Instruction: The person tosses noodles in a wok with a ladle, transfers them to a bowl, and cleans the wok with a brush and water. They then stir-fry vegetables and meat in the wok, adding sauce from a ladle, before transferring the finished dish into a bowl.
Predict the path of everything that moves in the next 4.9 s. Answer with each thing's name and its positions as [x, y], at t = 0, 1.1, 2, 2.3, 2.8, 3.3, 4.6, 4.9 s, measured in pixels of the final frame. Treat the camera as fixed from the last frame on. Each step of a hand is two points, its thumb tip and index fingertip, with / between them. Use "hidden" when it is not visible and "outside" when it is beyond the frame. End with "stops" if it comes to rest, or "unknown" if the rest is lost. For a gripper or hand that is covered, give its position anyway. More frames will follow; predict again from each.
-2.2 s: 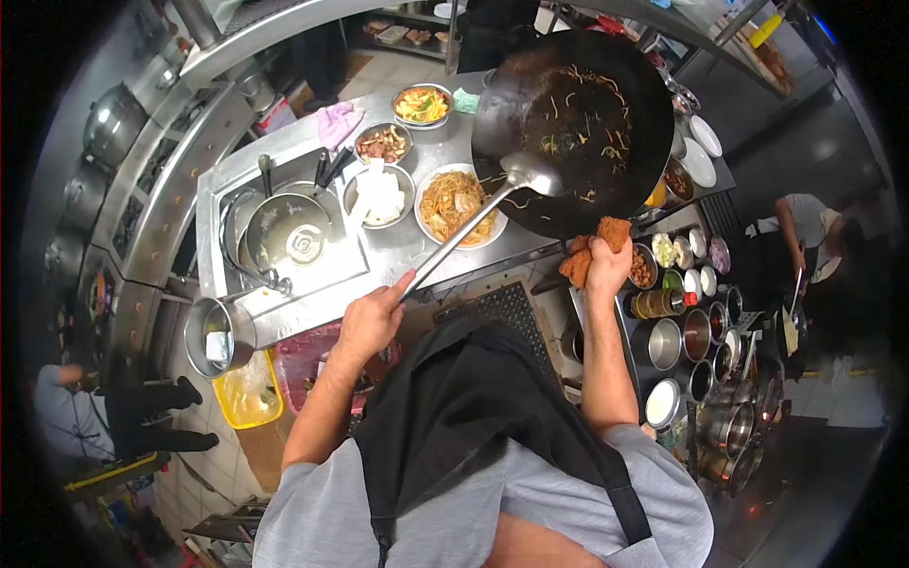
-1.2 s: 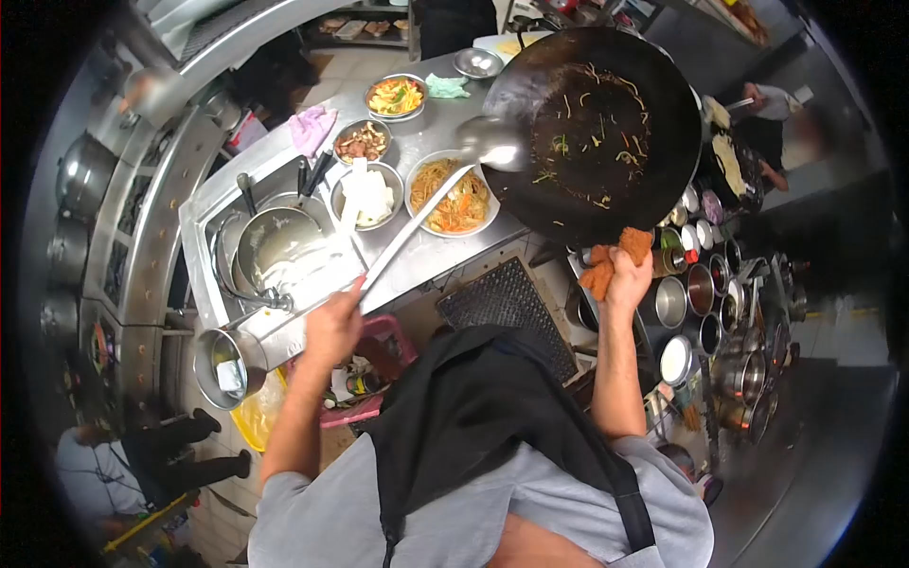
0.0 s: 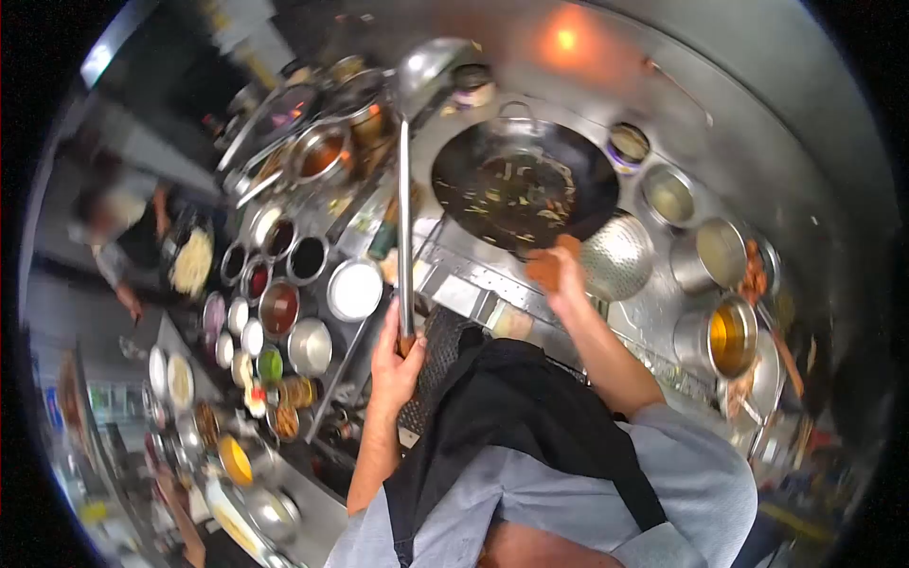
black wok: [524, 185] [505, 161] stops
long steel ladle: [405, 192] [640, 152] [680, 233] [587, 227] [369, 231] [527, 189] [594, 226] [436, 237]
orange cloth: [550, 263] [617, 448] [607, 478] [583, 447] [539, 422] [593, 442] [610, 435] [547, 404]
left hand: [422, 341]/[397, 303] [602, 170]/[601, 156] [655, 240]/[652, 240] [556, 245]/[574, 248] [350, 267]/[351, 261] [499, 279]/[492, 239] [560, 245]/[572, 247] [426, 264]/[430, 265]
right hand: [551, 250]/[544, 247] [637, 441]/[632, 436] [625, 474]/[622, 466] [603, 439]/[598, 432] [554, 407]/[552, 402] [618, 440]/[604, 427] [628, 432]/[620, 417] [562, 394]/[555, 383]

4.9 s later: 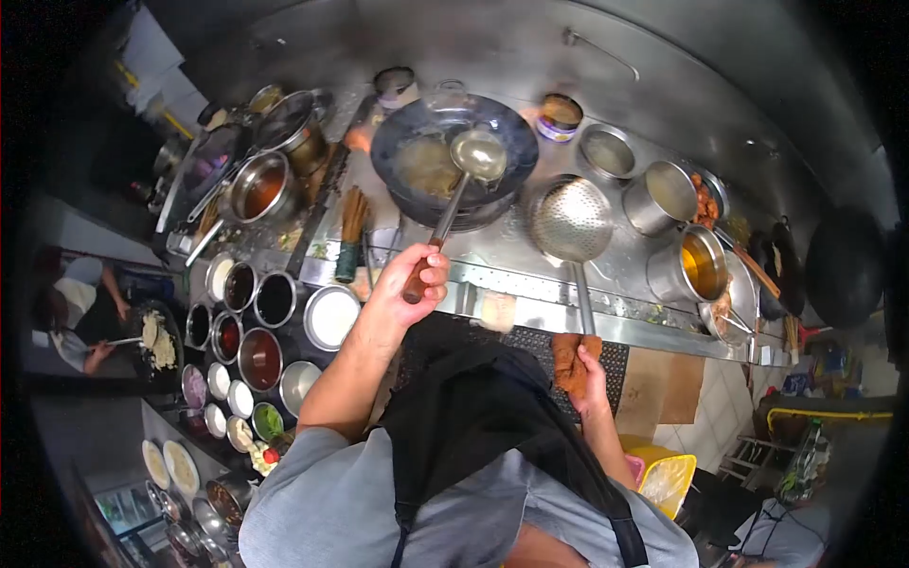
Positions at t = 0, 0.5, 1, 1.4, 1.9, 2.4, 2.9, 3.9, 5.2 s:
long steel ladle: [452, 209] [412, 191] [689, 252] [698, 292] stops
orange cloth: [571, 362] [564, 364] [633, 402] [638, 400] [576, 326] [484, 267] [450, 223] [472, 244] [452, 224]
bamboo wok brush: [351, 233] [351, 233] [351, 233] [351, 233] [350, 228] [350, 227] [437, 171] [462, 135] [415, 147]
left hand: [431, 249]/[435, 248] [389, 288]/[379, 248] [632, 293]/[649, 264] [615, 348]/[625, 329] [364, 265]/[362, 261] [353, 253]/[337, 243] [406, 186]/[412, 157] [465, 155]/[463, 139] [399, 159]/[397, 157]
right hand: [583, 347]/[570, 341] [573, 350]/[562, 344] [640, 393]/[629, 386] [644, 402]/[626, 396] [595, 315]/[573, 320] [500, 239]/[488, 250] [450, 206]/[448, 211] [473, 223]/[468, 234] [457, 210]/[454, 212]

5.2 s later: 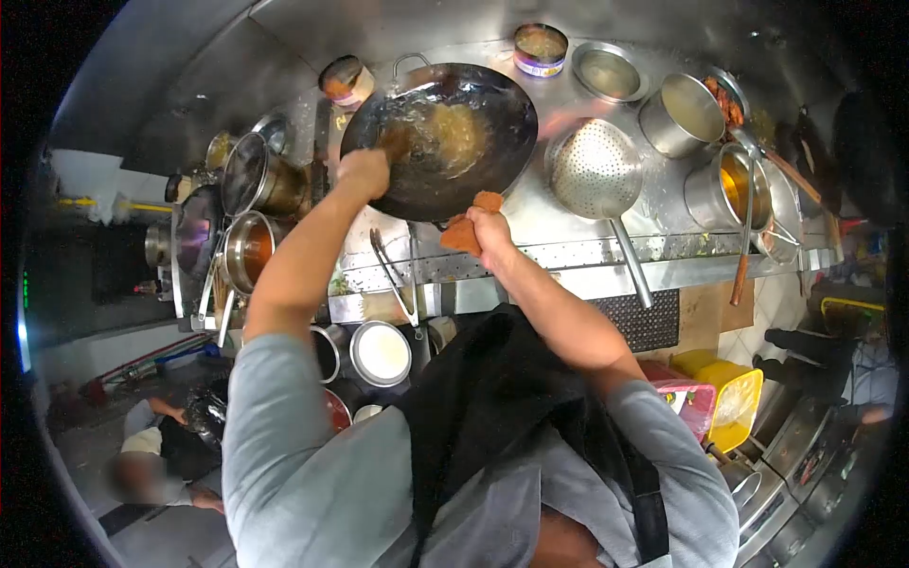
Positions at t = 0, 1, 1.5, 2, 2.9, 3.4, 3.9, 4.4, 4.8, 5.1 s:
black wok: [439, 142] [444, 141] [440, 176] [454, 197] [453, 205] [434, 143] stops
long steel ladle: [747, 220] [747, 220] [747, 220] [747, 220] [747, 220] [747, 220] [747, 220] [747, 220] [750, 197] [722, 175]
orange cloth: [467, 226] [476, 225] [465, 262] [458, 301] [473, 328] [467, 229] [537, 275] [529, 282] stops
bamboo wok brush: [393, 145] [362, 97] [354, 132] [358, 188] [332, 199] [366, 251] [359, 257] [370, 271] stops
left hand: [380, 176]/[377, 172] [367, 126]/[344, 109] [345, 204]/[318, 161] [348, 285]/[319, 226] [329, 305]/[293, 255] [382, 301]/[357, 283] [375, 302]/[367, 295] [392, 312]/[389, 305] [447, 321]/[445, 316] [467, 353]/[463, 348]
right hand: [468, 209]/[465, 210] [472, 211]/[466, 213] [468, 252]/[466, 250] [476, 299]/[468, 297] [476, 315]/[459, 327] [457, 216]/[454, 218] [525, 292]/[533, 268] [530, 294]/[554, 256] [731, 236]/[757, 229] [737, 192]/[704, 200]

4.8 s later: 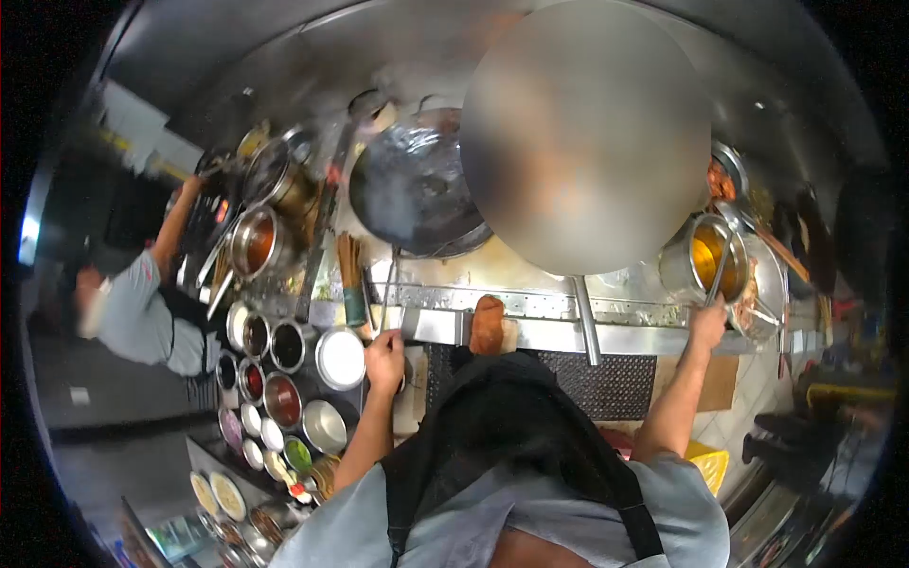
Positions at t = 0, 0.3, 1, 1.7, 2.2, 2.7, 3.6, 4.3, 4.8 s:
long steel ladle: [720, 267] [693, 245] [655, 190] [658, 182] [643, 205] [636, 174] [576, 173] [414, 306] [496, 247]
left hand: [396, 337]/[397, 333] [408, 370]/[408, 365] [428, 455]/[431, 454] [436, 472]/[436, 472] [423, 451]/[422, 450] [430, 456]/[428, 458] [412, 464]/[412, 463] [443, 495]/[442, 493] [418, 484]/[416, 480]
right hand: [691, 303]/[722, 299] [700, 259]/[671, 268] [645, 218]/[647, 231] [653, 211]/[657, 217] [657, 243]/[662, 229] [632, 206]/[635, 202] [617, 189]/[623, 201] [448, 303]/[452, 311] [529, 300]/[527, 295]

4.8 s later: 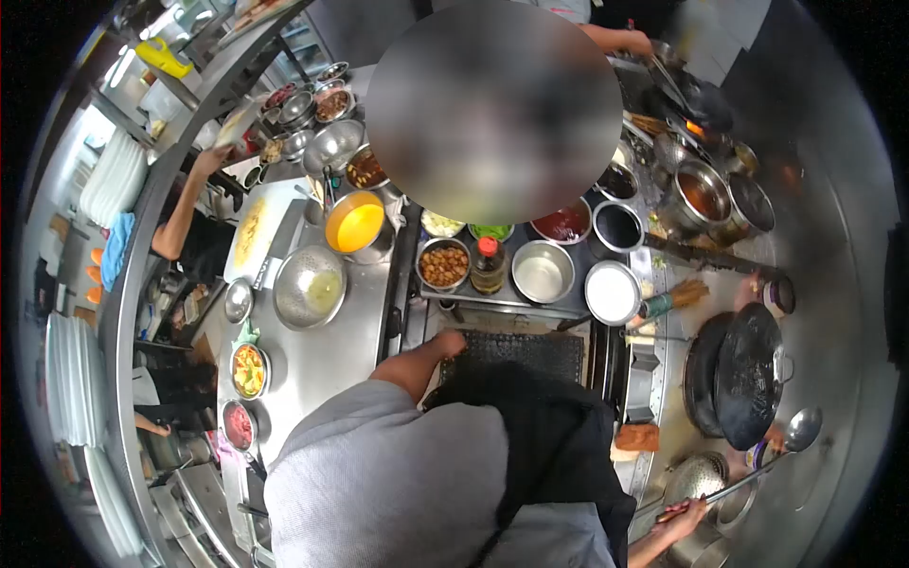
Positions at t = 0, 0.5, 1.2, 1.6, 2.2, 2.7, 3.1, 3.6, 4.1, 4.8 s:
long steel ladle: [746, 479] [736, 498] [727, 513] [738, 523] [739, 462] [690, 555] outside outside stops
bamboo wok brush: [672, 300] [672, 300] [672, 300] [672, 300] [672, 300] [672, 300] [680, 296] [714, 276] [752, 384] [738, 381]
left hand: [449, 356]/[451, 352] [519, 367]/[513, 366] [535, 356]/[527, 359] [717, 389]/[725, 387] [719, 398]/[719, 395] [720, 407]/[723, 406] [676, 326]/[688, 305] [706, 301]/[713, 278] [754, 383]/[760, 380] [741, 386]/[750, 382]
right hand: [702, 498]/[703, 495] [700, 524]/[696, 524] [719, 519]/[719, 520] [739, 542]/[741, 530] [727, 508]/[728, 493] [661, 551]/[669, 559] outside [722, 382]/[727, 381] [719, 388]/[714, 385] [717, 389]/[714, 385]

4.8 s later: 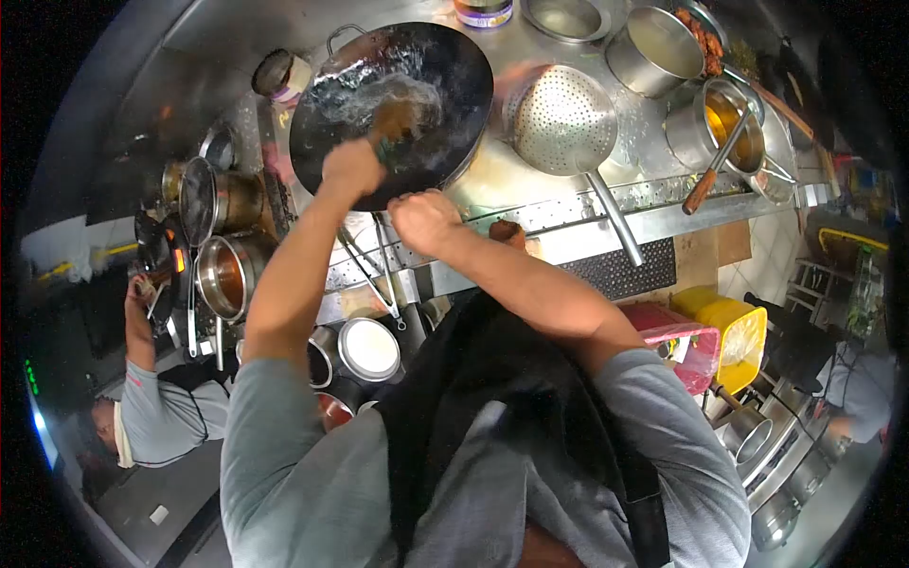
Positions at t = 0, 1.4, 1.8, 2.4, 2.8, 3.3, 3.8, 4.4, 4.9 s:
black wok: [392, 116] [391, 115] [390, 115] [374, 123] [368, 129] [384, 169] [357, 179] [378, 173] [367, 133]
bamboo wok brush: [391, 128] [362, 138] [377, 119] [395, 132] [327, 174] [252, 234] [327, 248] stops
left hand: [387, 157]/[379, 130] [339, 175]/[346, 145] [370, 149]/[362, 120] [389, 180]/[383, 170] [377, 171]/[374, 163] [281, 277]/[249, 261] [356, 288]/[332, 271] [338, 313]/[336, 305] [361, 348]/[363, 343]
right hand: [405, 220]/[403, 218] [408, 223]/[406, 221] [409, 223]/[408, 219] [403, 219]/[407, 212] [397, 223]/[406, 214] [420, 260]/[432, 255] [392, 286]/[412, 285] [398, 261]/[416, 267] [397, 230]/[401, 221]

